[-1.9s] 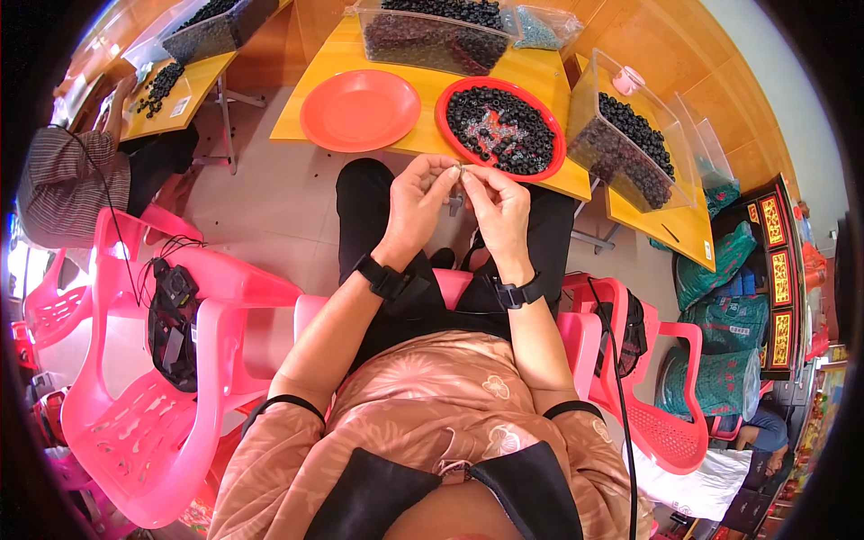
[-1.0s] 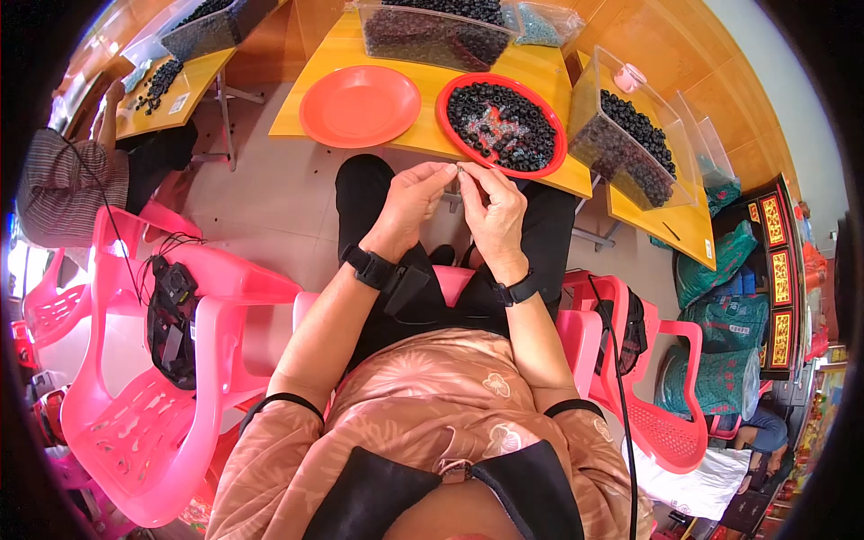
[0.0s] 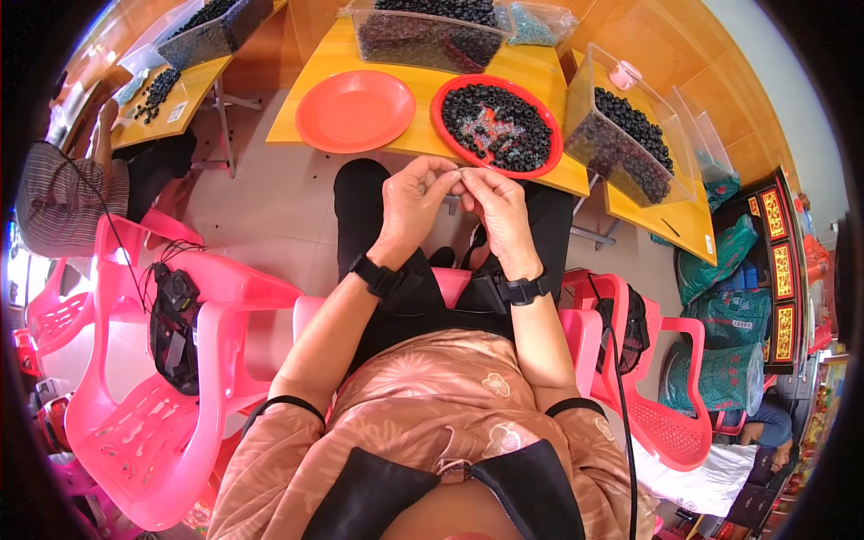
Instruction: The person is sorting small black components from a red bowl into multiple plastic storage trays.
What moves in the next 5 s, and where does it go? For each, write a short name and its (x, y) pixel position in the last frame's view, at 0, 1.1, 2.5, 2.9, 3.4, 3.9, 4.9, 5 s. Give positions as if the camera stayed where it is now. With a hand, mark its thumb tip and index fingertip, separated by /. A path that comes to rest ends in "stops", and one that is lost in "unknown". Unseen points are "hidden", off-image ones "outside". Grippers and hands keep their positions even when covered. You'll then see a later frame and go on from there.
left hand: (457, 186)/(455, 181) (447, 185)/(445, 203) (418, 184)/(421, 202) (409, 191)/(420, 199) (419, 194)/(433, 199) (421, 188)/(436, 194) (464, 173)/(471, 171) (464, 175)/(471, 172)
right hand: (468, 184)/(456, 187) (461, 190)/(466, 181) (489, 125)/(487, 126) (493, 127)/(490, 128) (490, 124)/(491, 124) (499, 122)/(497, 115) (474, 179)/(480, 151) (476, 181)/(484, 153)

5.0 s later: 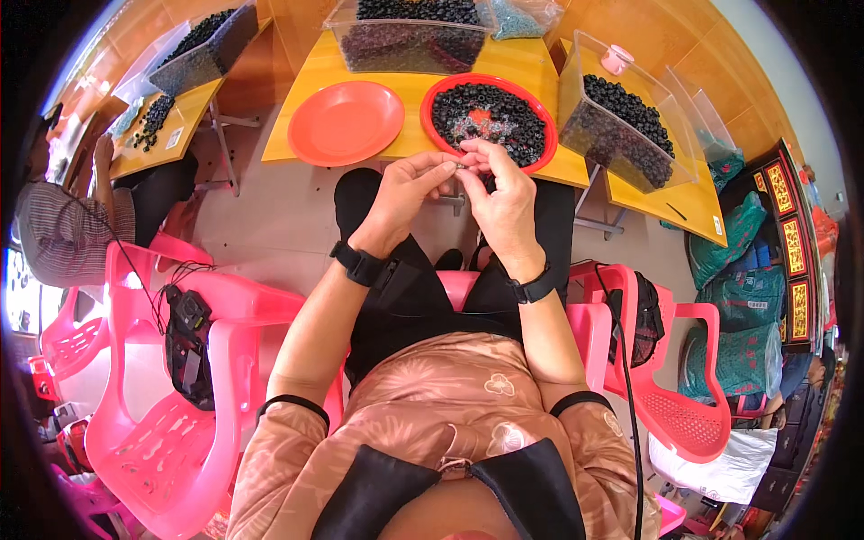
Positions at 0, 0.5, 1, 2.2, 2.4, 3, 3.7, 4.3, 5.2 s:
left hand: (452, 178)/(460, 175) (457, 187)/(461, 147) (457, 185)/(460, 173) (457, 185)/(457, 183) (455, 184)/(453, 184) (439, 165)/(448, 174) (452, 181)/(446, 175) (455, 188)/(451, 185) (437, 168)/(443, 182)
right hand: (464, 183)/(468, 154) (475, 174)/(468, 187) (472, 180)/(465, 189) (472, 182)/(472, 190) (469, 184)/(473, 185) (471, 182)/(472, 175) (476, 163)/(468, 171) (468, 182)/(463, 185) (498, 157)/(501, 145)

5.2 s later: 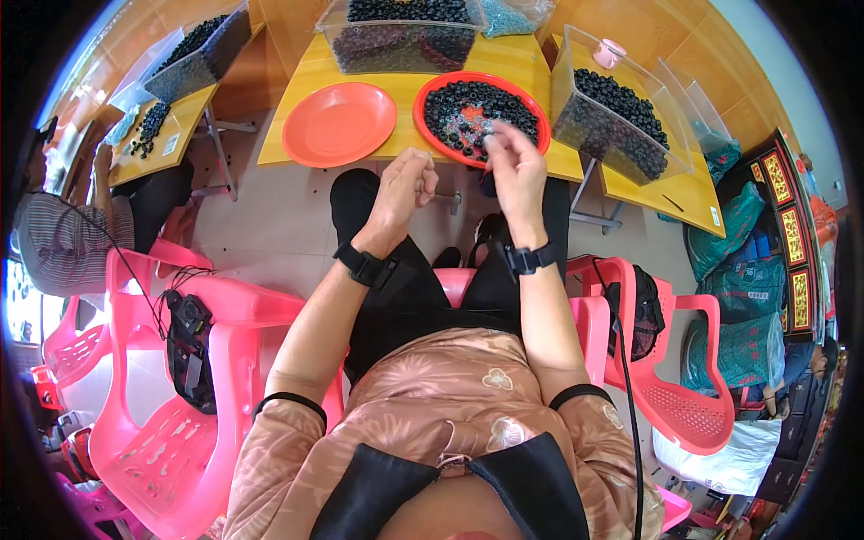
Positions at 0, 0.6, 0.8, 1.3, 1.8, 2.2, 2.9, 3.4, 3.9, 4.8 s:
left hand: (425, 167)/(432, 180) (440, 181)/(446, 200) (443, 180)/(448, 201) (437, 174)/(444, 195) (423, 169)/(428, 187) (420, 165)/(425, 182) (417, 164)/(423, 181) stops
right hand: (486, 153)/(489, 141) (453, 187)/(446, 184) (454, 186)/(448, 187) (451, 179)/(446, 187) (466, 139)/(462, 140) (485, 145)/(480, 142) (482, 142)/(475, 140) (482, 143)/(476, 140) (481, 139)/(473, 134) (524, 180)/(528, 202)

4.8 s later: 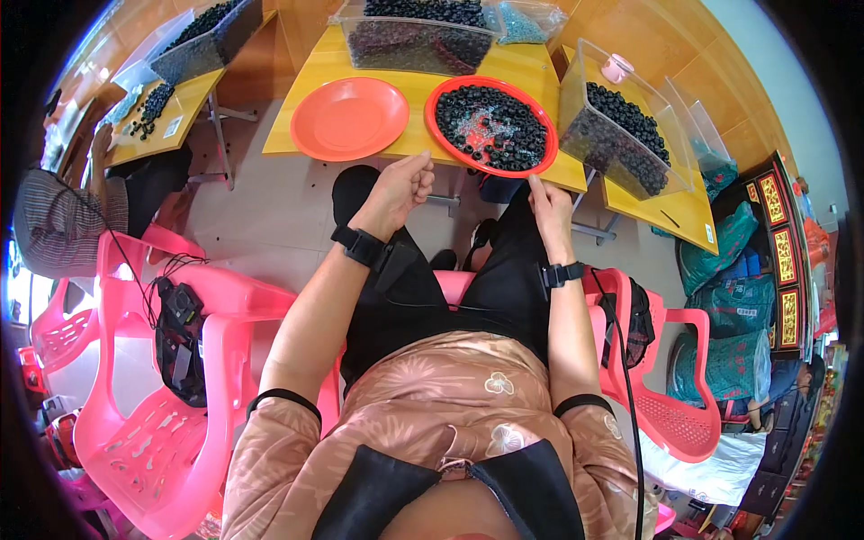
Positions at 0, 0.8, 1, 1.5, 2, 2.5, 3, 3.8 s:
left hand: (428, 162)/(432, 178) outside/(519, 446) (377, 526)/(466, 441) (309, 473)/(382, 406) (283, 481)/(342, 408) (320, 502)/(427, 436) (406, 509)/(599, 470) (275, 525)/(425, 496)

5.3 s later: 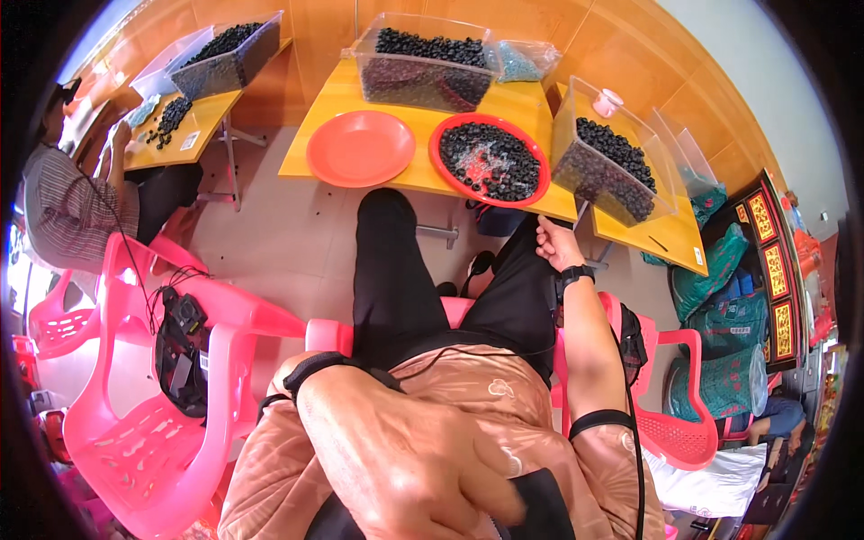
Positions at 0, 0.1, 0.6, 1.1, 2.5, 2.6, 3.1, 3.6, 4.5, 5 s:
small black ring component: hidden hidden hidden hidden (486, 172) (483, 178) (478, 178) (481, 180) (472, 184) (469, 180)
left hand: (419, 505)/(484, 473) (470, 495)/(522, 466) (510, 446)/(515, 461) (530, 287)/(499, 250) (477, 181)/(486, 188) (470, 186)/(480, 192) (469, 184)/(478, 190) (472, 184)/(481, 189) (468, 190)/(474, 190) (467, 188)/(473, 187)
right hand: (544, 226)/(542, 239) (545, 225)/(543, 239) (497, 238)/(498, 252) (502, 240)/(503, 244) (492, 181)/(492, 167) (488, 185)/(488, 170) (484, 185)/(485, 172) (486, 186)/(484, 172) (512, 171)/(511, 169) (510, 177)/(512, 172)

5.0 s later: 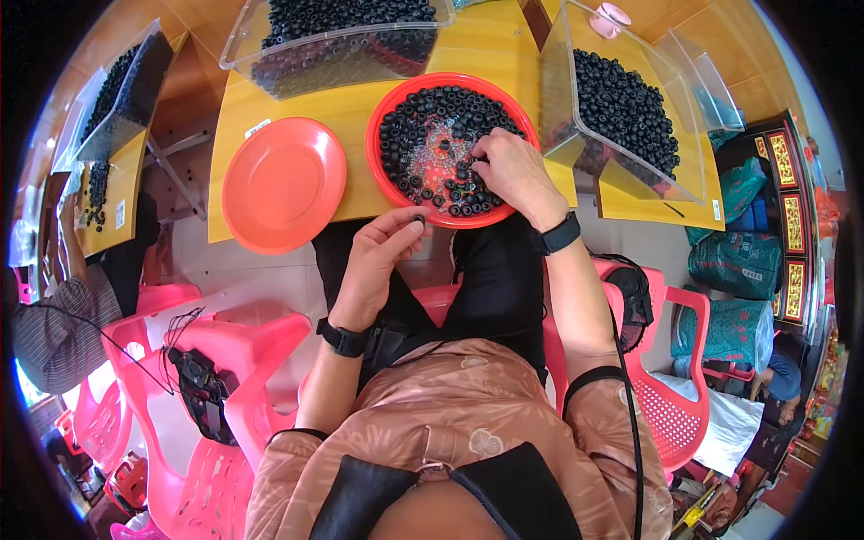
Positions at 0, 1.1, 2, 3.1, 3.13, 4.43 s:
small black ring component: (420, 219) (484, 189) (496, 195) (519, 185) (519, 184) (530, 182)
left hand: (418, 237)/(429, 223) (464, 197)/(479, 199) (478, 197)/(492, 206) (504, 199)/(507, 194) (505, 198)/(508, 194) (522, 209)/(527, 186)
right hand: (483, 176)/(486, 166) (496, 212)/(495, 192) (504, 217)/(497, 197) (528, 204)/(533, 184) (529, 204)/(532, 184) (538, 191)/(519, 202)

